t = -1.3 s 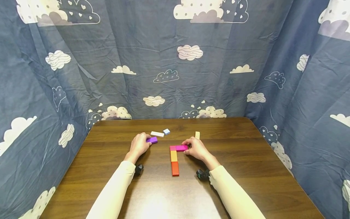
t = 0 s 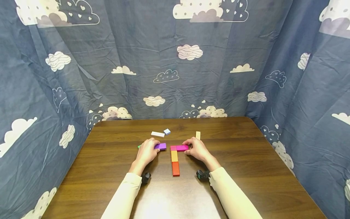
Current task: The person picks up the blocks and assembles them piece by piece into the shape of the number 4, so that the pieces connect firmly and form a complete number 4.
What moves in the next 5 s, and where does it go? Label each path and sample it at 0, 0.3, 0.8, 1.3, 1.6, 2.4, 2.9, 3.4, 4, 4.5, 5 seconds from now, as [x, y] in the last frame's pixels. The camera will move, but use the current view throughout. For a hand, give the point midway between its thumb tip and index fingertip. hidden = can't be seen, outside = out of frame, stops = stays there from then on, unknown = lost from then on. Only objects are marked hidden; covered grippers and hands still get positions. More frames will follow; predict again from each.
left hand: [165, 146] [167, 148] [169, 149] [169, 149] [170, 149] [170, 149] [171, 149] [169, 143] [169, 150] [172, 154] unknown
right hand: [188, 148] [189, 148] [188, 148] [188, 148] [188, 148] [189, 148] [188, 148] [190, 143] [198, 133] stops

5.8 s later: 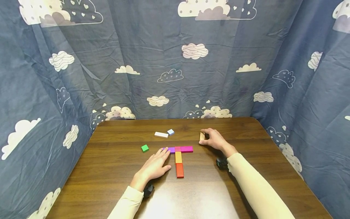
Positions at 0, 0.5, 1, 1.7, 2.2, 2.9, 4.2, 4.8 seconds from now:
cream rectangular block: [202, 137] [202, 137] [202, 136] [202, 136] [198, 134] [191, 134] [179, 137] [177, 139]
right hand: [205, 136] [205, 135] [205, 136] [205, 134] [202, 131] [194, 130] [182, 134] [181, 136]

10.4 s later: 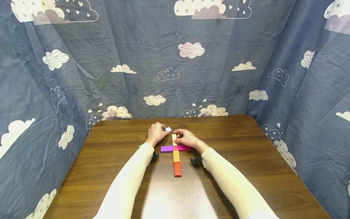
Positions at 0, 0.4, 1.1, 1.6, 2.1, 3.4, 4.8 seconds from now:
small light blue square block: [168, 130] [168, 128] [163, 128] [160, 132] [157, 141] [158, 149] [158, 149]
left hand: [173, 130] [172, 129] [168, 129] [165, 133] [161, 141] [163, 149] [163, 146]

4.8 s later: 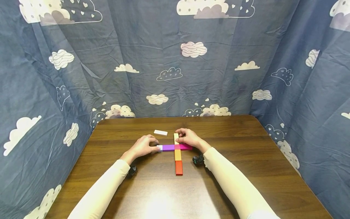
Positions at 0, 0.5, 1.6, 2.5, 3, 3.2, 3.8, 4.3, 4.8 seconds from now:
white rectangular block: [161, 133] [161, 133] [161, 133] [160, 134] [159, 132] [158, 132] [158, 137] stops
left hand: [165, 145] [164, 135] [166, 132] [164, 133] [162, 131] [161, 131] [161, 136] [161, 138] [161, 140]

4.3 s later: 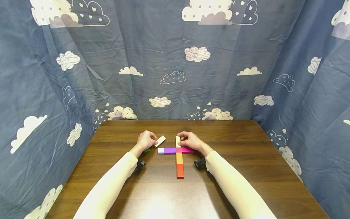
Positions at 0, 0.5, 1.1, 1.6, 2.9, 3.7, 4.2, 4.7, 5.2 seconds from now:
left hand: [163, 141] [163, 142] [164, 142] [164, 142] [164, 142] [160, 139] [154, 144] [154, 146] [153, 147]

